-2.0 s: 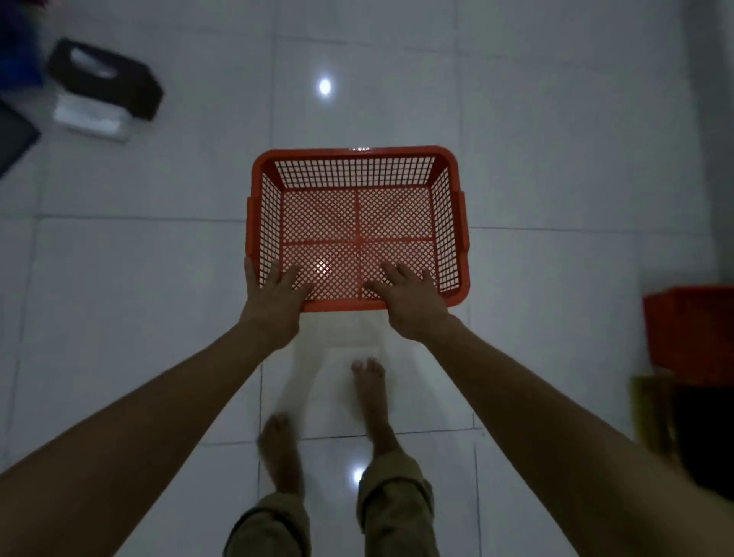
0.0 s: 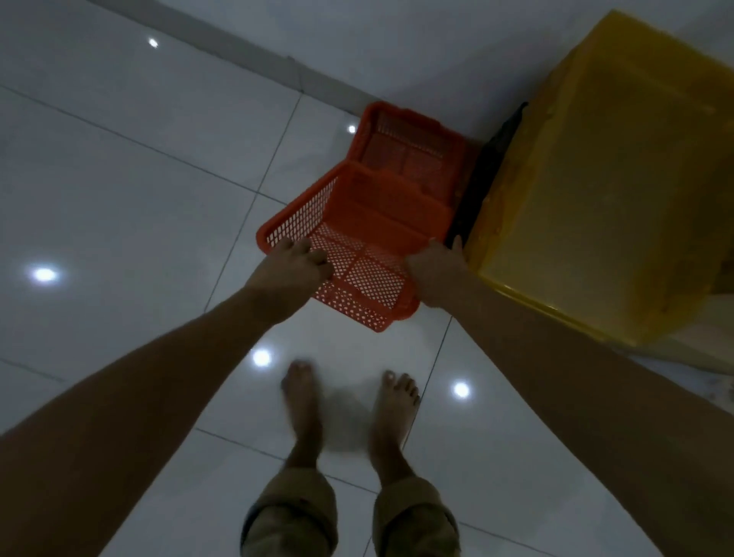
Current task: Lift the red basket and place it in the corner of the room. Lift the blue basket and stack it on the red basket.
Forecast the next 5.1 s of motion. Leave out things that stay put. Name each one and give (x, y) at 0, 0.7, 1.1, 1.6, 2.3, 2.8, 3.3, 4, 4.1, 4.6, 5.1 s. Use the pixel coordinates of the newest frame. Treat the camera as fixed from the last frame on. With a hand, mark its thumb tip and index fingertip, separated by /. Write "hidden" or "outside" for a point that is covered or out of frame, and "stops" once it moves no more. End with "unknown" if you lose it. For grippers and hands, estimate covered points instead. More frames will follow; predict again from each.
red plastic basket: (358, 245) (387, 169) (402, 172) (399, 181) (401, 182) (401, 182) (401, 182) hidden hidden hidden hidden
left hand: (318, 278)/(323, 257) (345, 235)/(350, 230) (356, 231)/(366, 224) (344, 248)/(361, 219) (399, 252)/(398, 235) outside/(299, 497) unknown
right hand: (407, 278)/(400, 257) (404, 247)/(392, 247) (406, 254)/(397, 251) (386, 271)/(398, 237) (412, 241)/(410, 229) outside/(376, 501) unknown

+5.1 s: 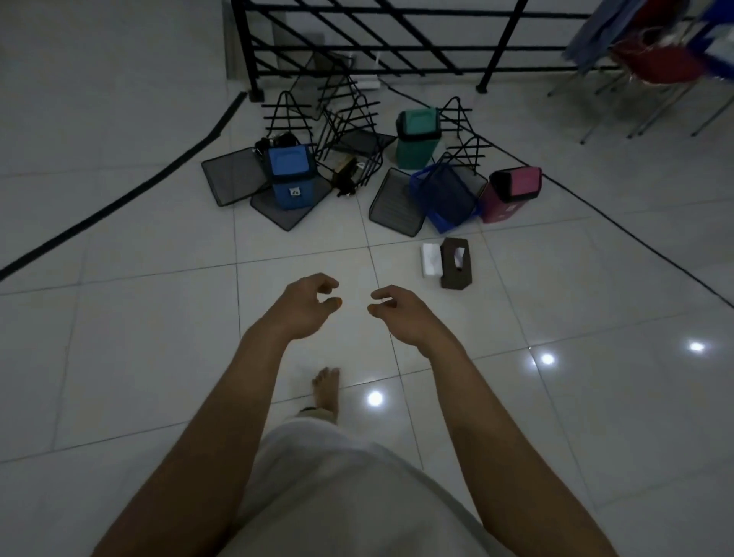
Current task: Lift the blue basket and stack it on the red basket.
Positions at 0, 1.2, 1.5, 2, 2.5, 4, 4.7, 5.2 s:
gray mesh tray: (452, 192) (452, 192) (452, 192) (452, 192) (452, 192) (446, 189) (442, 192) (417, 196)
left hand: (340, 297)/(337, 282) (466, 181)/(456, 177) (476, 158)/(467, 154) (477, 177)/(472, 175) (439, 227)/(435, 225) (462, 224)/(458, 216) (441, 219)/(439, 215) (415, 226)/(408, 225)
right hand: (370, 304)/(371, 295) (479, 175)/(472, 174) (491, 153)/(484, 154) (490, 173)/(484, 175) (446, 221)/(443, 218) (471, 225)/(465, 215) (462, 220)/(462, 198) (434, 215)/(425, 202)

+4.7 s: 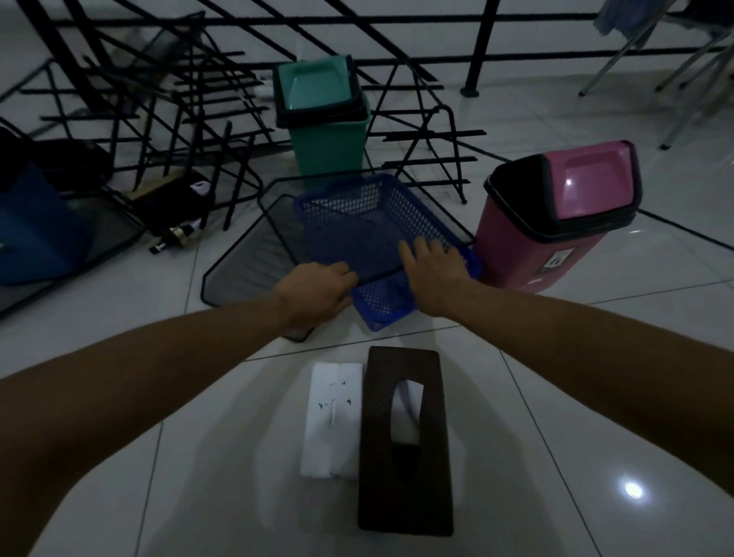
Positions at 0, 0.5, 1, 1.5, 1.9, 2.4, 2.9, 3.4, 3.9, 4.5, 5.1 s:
blue plastic basket: (384, 245) (384, 245) (384, 245) (384, 245) (384, 245) (380, 237) (365, 240) (296, 216) (273, 218) hidden hidden
gray mesh tray: (365, 230) (284, 240) (205, 292) (186, 303) stops
left hand: (347, 296)/(342, 286) (235, 323)/(222, 321) (196, 383)/(187, 370) (213, 355)/(224, 322) (296, 322)/(298, 304) (341, 302)/(341, 264) (310, 297)/(308, 276) (235, 314)/(240, 286) (211, 323)/(251, 255) unknown
right hand: (414, 295)/(405, 235) (331, 285)/(304, 253) (252, 304)/(235, 293) (286, 317)/(272, 292) (381, 309)/(375, 272) (404, 295)/(390, 282) (363, 306)/(359, 269) (327, 302)/(294, 284) (307, 318)/(255, 269) unknown

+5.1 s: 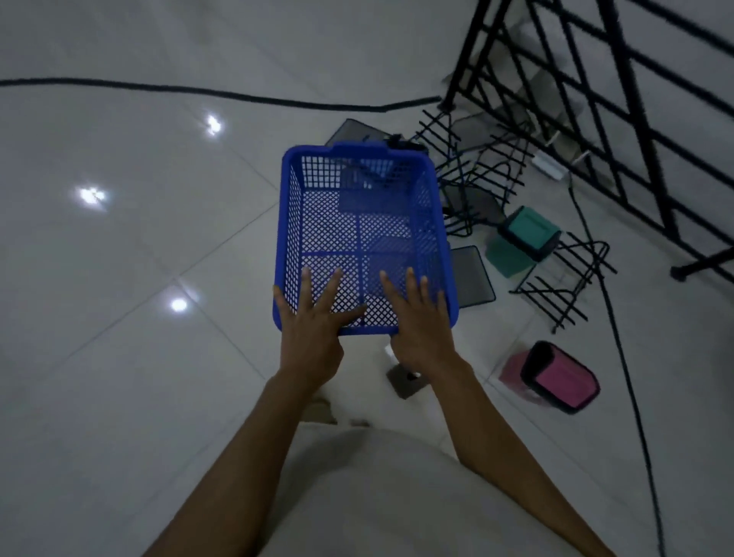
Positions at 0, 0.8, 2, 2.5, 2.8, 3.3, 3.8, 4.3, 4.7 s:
blue plastic basket: (362, 239) outside outside outside outside outside outside outside outside
left hand: (342, 333)/(363, 300) outside outside outside outside outside outside outside outside
right hand: (392, 325)/(388, 269) outside outside outside outside outside outside outside outside

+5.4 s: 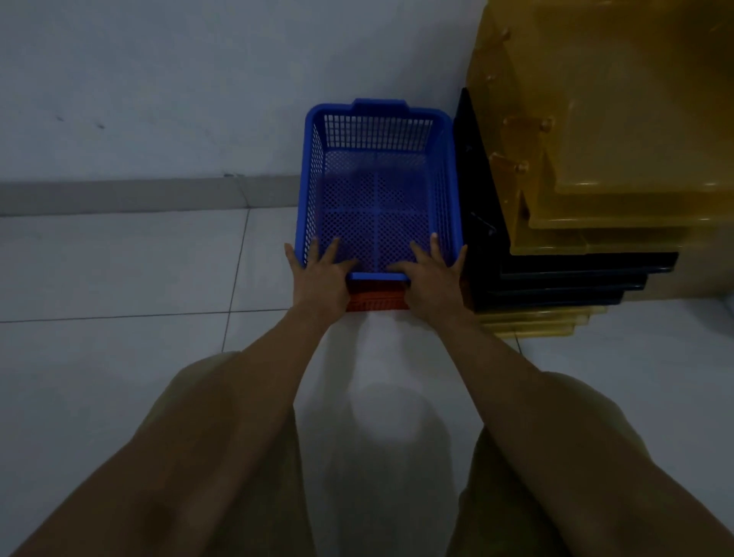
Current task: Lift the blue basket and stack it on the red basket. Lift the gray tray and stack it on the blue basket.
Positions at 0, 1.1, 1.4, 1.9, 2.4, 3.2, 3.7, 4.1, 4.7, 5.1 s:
blue plastic basket: (378, 192) (379, 235) (380, 247) (380, 247) (380, 247) (380, 247) (380, 247) hidden hidden hidden
left hand: (348, 283)/(356, 255) (372, 303)/(371, 298) (360, 278)/(362, 262) unknown
right hand: (403, 282)/(388, 263) (383, 316)/(395, 287) (415, 287)/(417, 271) unknown

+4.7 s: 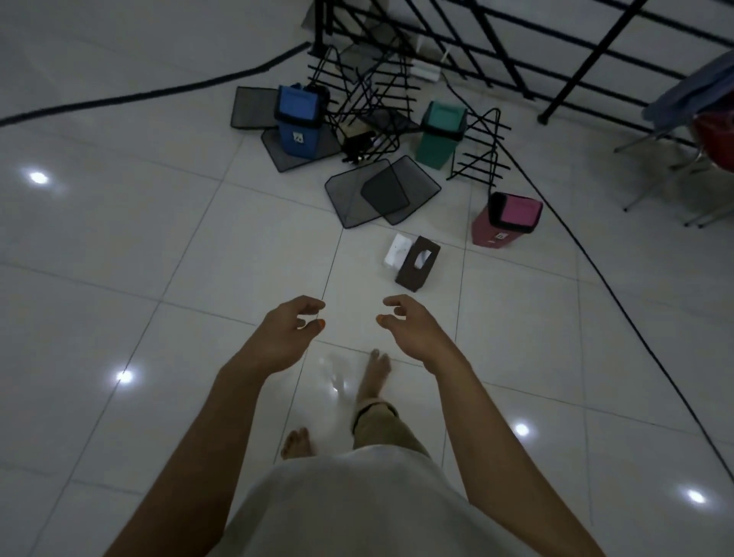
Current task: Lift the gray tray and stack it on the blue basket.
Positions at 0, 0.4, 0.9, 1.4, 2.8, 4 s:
left hand: (320, 318)/(323, 302) (366, 217)/(367, 209) (355, 164)/(356, 161) (354, 155)/(356, 154) (352, 233)/(357, 224) (340, 187)/(347, 186)
right hand: (378, 314)/(382, 299) (418, 220)/(421, 213) (396, 159)/(402, 158) (384, 163)/(388, 161) (378, 231)/(383, 229) (371, 210)/(380, 187)

